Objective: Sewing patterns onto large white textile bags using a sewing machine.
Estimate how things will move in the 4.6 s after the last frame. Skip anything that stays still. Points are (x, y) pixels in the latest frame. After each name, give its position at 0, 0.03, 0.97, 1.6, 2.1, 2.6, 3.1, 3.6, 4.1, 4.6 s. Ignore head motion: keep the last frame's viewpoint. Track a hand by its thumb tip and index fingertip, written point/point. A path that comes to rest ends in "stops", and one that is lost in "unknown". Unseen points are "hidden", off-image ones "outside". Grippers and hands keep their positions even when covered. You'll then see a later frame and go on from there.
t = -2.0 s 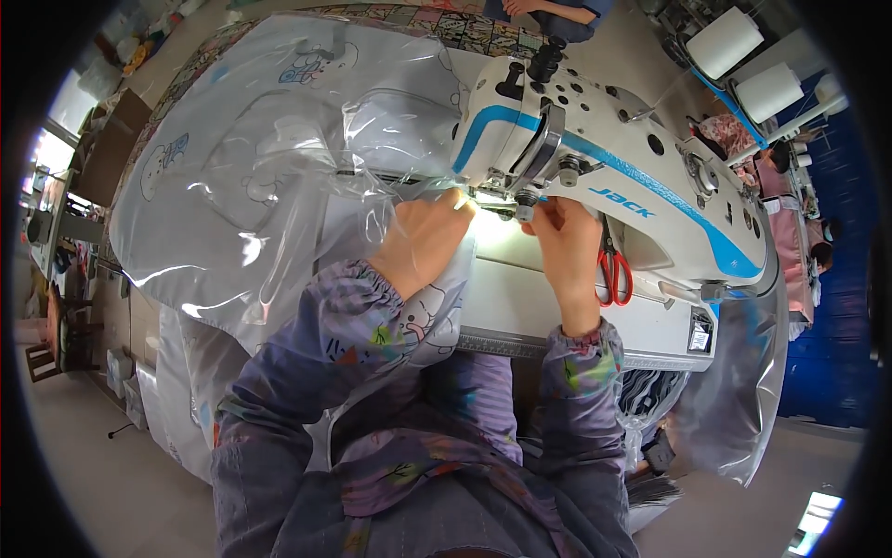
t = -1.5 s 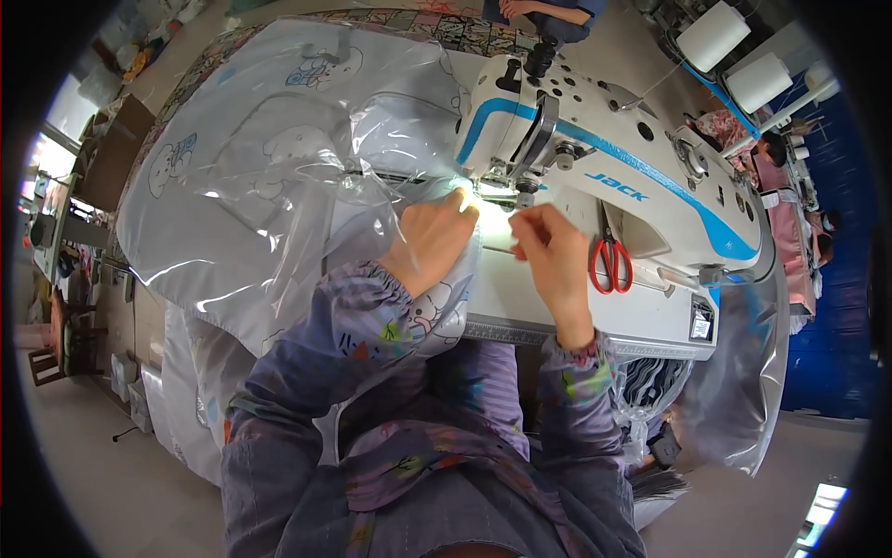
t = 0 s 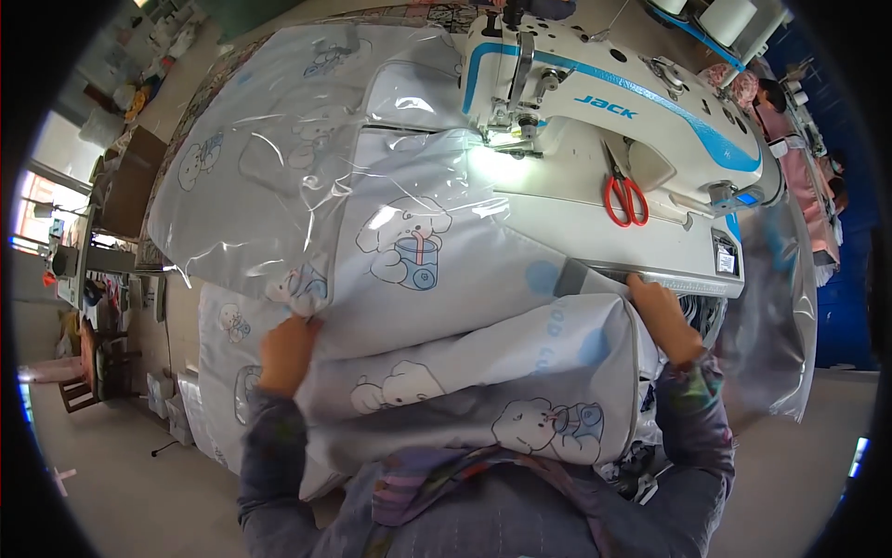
large white cartoon-print textile bag with clear plastic panel: (376, 251) (379, 250) (390, 213) (391, 207) (384, 195) (382, 218) (380, 178) (393, 190) (374, 175) (374, 171)
left hand: (314, 325)/(296, 332) (303, 322)/(286, 329) (447, 253)/(463, 222) (468, 222)/(479, 211) (471, 185)/(474, 183) (366, 283)/(384, 292) (314, 78)/(290, 84) (418, 129)/(426, 119) (461, 176)/(476, 166) (465, 169)/(473, 163)
right hand: (633, 300)/(637, 291) (638, 298)/(640, 284) (452, 339)/(435, 295) (521, 241)/(504, 225) (517, 207)/(501, 190) (511, 184)/(497, 166) (487, 200)/(493, 165) (491, 201)/(479, 159) (496, 206)/(488, 180) (493, 191)/(484, 165)

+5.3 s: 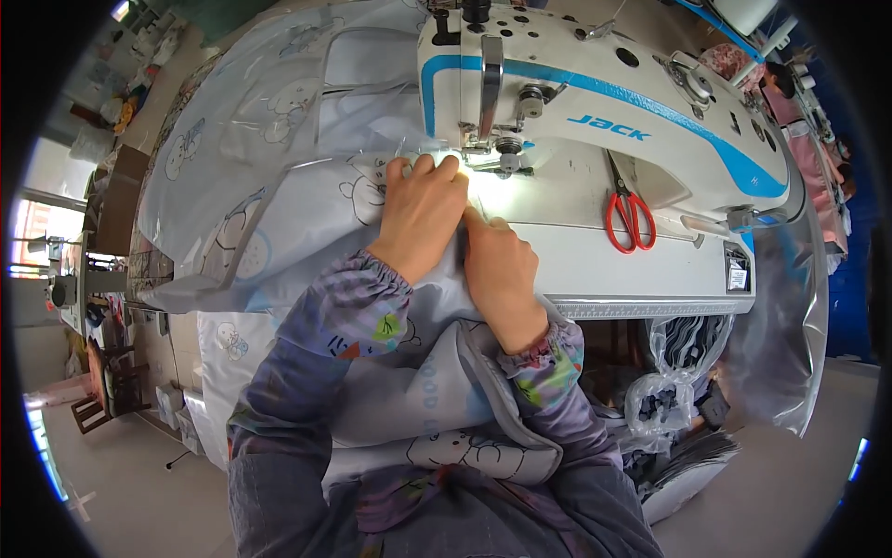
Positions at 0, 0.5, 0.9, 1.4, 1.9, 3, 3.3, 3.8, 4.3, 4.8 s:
large white cartoon-print textile bag with clear plastic panel: (334, 216) (331, 212) (333, 221) (328, 212) (338, 222) (330, 199) (324, 207) (334, 234) (337, 243) (330, 233)
left hand: (451, 200)/(453, 196) (420, 194)/(433, 189) (444, 208)/(448, 198) (430, 206)/(436, 199) (451, 209)/(455, 197) (282, 146)/(276, 124) (175, 335)/(172, 325) (402, 340)/(436, 297) (353, 323)/(376, 276) (455, 277)/(473, 248)
right hand: (478, 237)/(469, 214) (474, 268)/(464, 230) (445, 254)/(449, 231) (454, 266)/(458, 224) (453, 240)/(449, 210) (340, 360)/(324, 349) (296, 323)/(278, 296) (541, 360)/(550, 312) (490, 357)/(490, 295) (480, 350)/(479, 332)

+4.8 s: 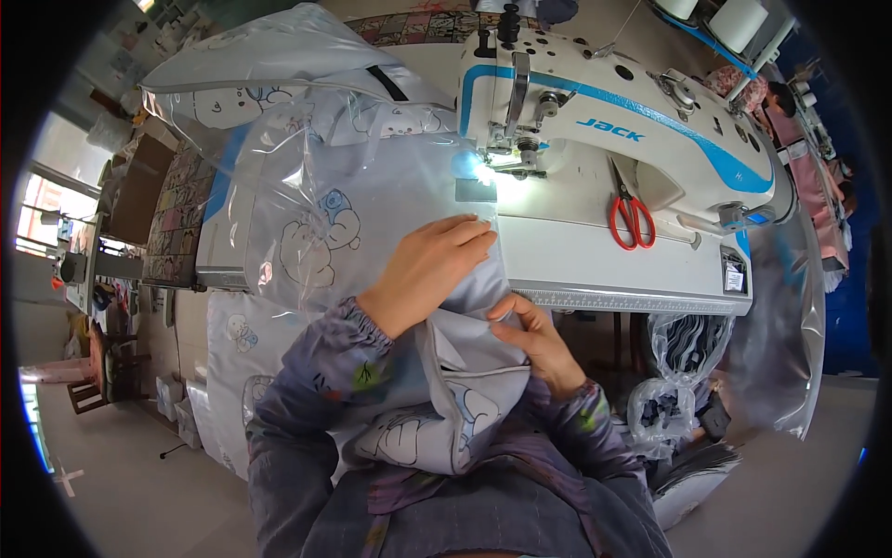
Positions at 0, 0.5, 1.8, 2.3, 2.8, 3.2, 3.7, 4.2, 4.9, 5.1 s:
large white cartoon-print textile bag with clear plastic panel: (362, 216) (365, 213) (407, 209) (381, 222) (394, 193) (376, 178) (382, 169) stops
left hand: (475, 261)/(492, 235) (473, 266)/(481, 250) (324, 296)/(336, 303) (270, 174)/(267, 185) (273, 208)/(274, 214) (278, 210)/(283, 221) (282, 218)/(286, 217) (286, 223)/(288, 217) (286, 223)/(287, 225) (287, 225)/(288, 227)
right hand: (492, 336)/(492, 318) (514, 323)/(487, 282) (631, 293)/(644, 281) (588, 326)/(600, 317) (592, 313)/(603, 310) (613, 297)/(619, 312) (626, 297)/(632, 315) (631, 296)/(639, 319) stops

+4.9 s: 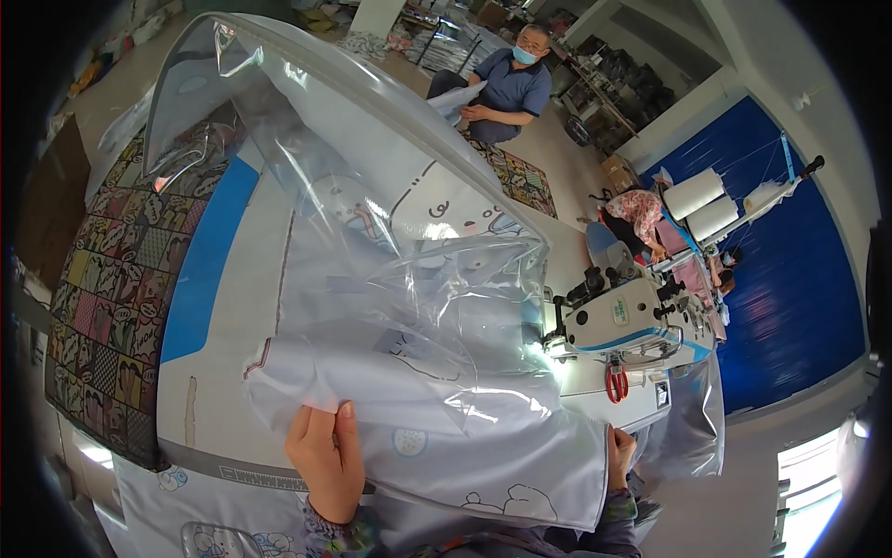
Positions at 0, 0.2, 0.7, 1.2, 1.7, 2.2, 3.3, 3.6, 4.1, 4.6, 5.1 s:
large white cartoon-print textile bag with clear plastic panel: (411, 321) (407, 322) (407, 325) (407, 317) (403, 313) (401, 308) (443, 352) (459, 357) (463, 376) (485, 375) (456, 386)
left hand: (344, 408)/(341, 409) (344, 410)/(342, 410) (340, 407)/(340, 404) (344, 406)/(339, 401) (342, 403)/(338, 400) (336, 400)/(335, 395) (302, 367)/(298, 387) (298, 355)/(294, 369) (308, 378)/(301, 386) (570, 426)/(574, 413) (514, 438)/(531, 402)
right hand: (609, 427)/(613, 443) (610, 428)/(613, 444) (610, 428)/(611, 444) (608, 427)/(610, 443) (608, 426)/(611, 444) (606, 426)/(608, 442) (593, 429)/(593, 440) (589, 431)/(589, 436) (596, 429)/(598, 425) (550, 419)/(548, 404) (562, 419)/(559, 403)

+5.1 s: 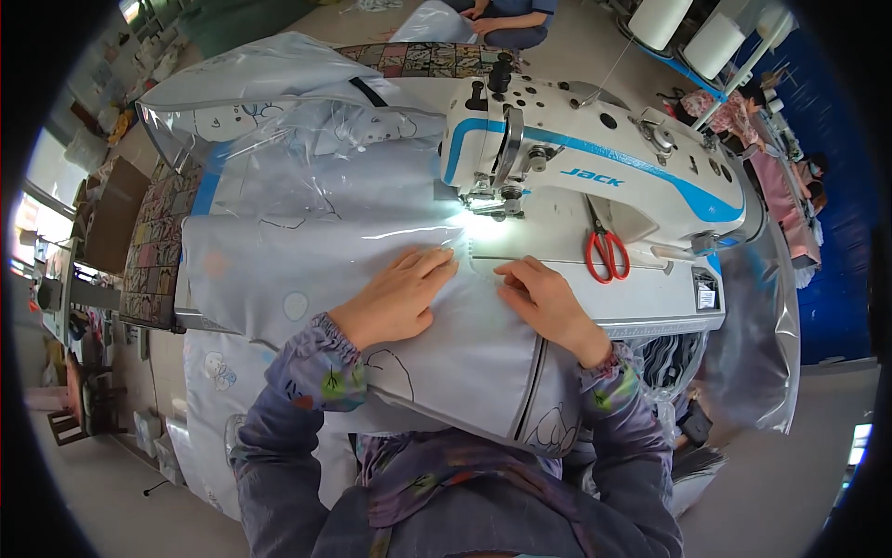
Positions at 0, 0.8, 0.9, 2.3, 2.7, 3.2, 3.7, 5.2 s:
large white cartoon-print textile bag with clear plastic panel: (348, 244) (341, 251) (342, 249) (379, 206) (358, 228) (352, 224) (353, 225) (338, 221)
left hand: (435, 308)/(453, 268) (445, 266)/(454, 253) (447, 260)/(457, 245) (284, 220)/(277, 217) (404, 235)/(403, 231) (443, 253)/(452, 244) (444, 241)/(452, 232) (453, 248)/(456, 236)
right hand: (504, 293)/(500, 273) (486, 279)/(473, 260) (487, 273)/(474, 255) (562, 398)/(568, 368) (501, 262)/(494, 234) (476, 273)/(463, 246) (476, 259)/(466, 231) (405, 313)/(407, 266)

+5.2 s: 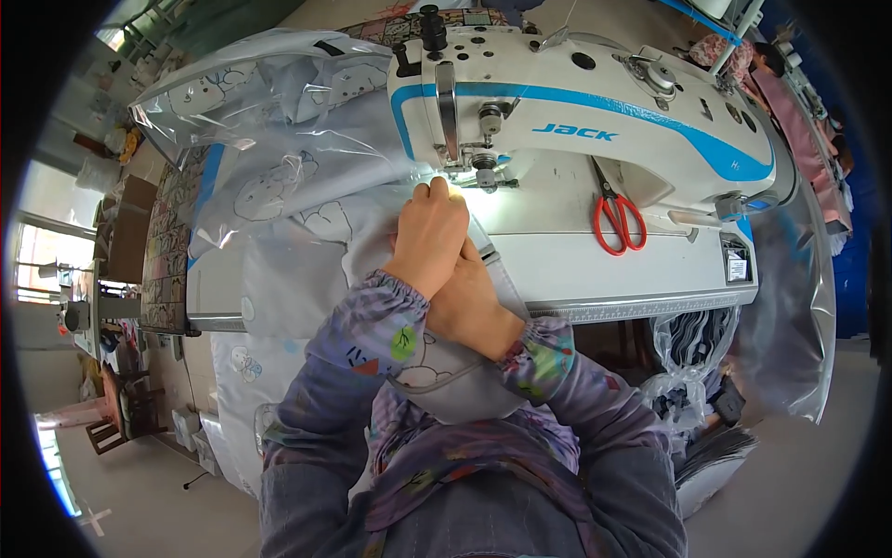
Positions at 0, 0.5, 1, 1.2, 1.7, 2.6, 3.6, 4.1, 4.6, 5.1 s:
large white cartoon-print textile bag with clear plastic panel: (321, 209) (319, 211) (305, 219) (322, 216) (302, 234) (287, 241) (288, 246) (293, 258) (296, 262) (303, 264)
left hand: (447, 222)/(448, 209) (438, 223)/(441, 213) (437, 228)/(433, 212) (262, 313)/(276, 320) (218, 315)/(246, 333) (300, 441)/(301, 430) (418, 269)/(414, 237) (401, 276)/(400, 241) (441, 287)/(442, 256) (391, 245)/(413, 215)
right hand: (398, 296)/(397, 247) (388, 277)/(384, 236) (354, 267)/(384, 202) (369, 253)/(402, 187) (374, 245)/(406, 181) (356, 159)/(401, 122) (416, 374)/(421, 319) (415, 380)/(423, 323) (428, 368)/(434, 314) (559, 371)/(559, 369)

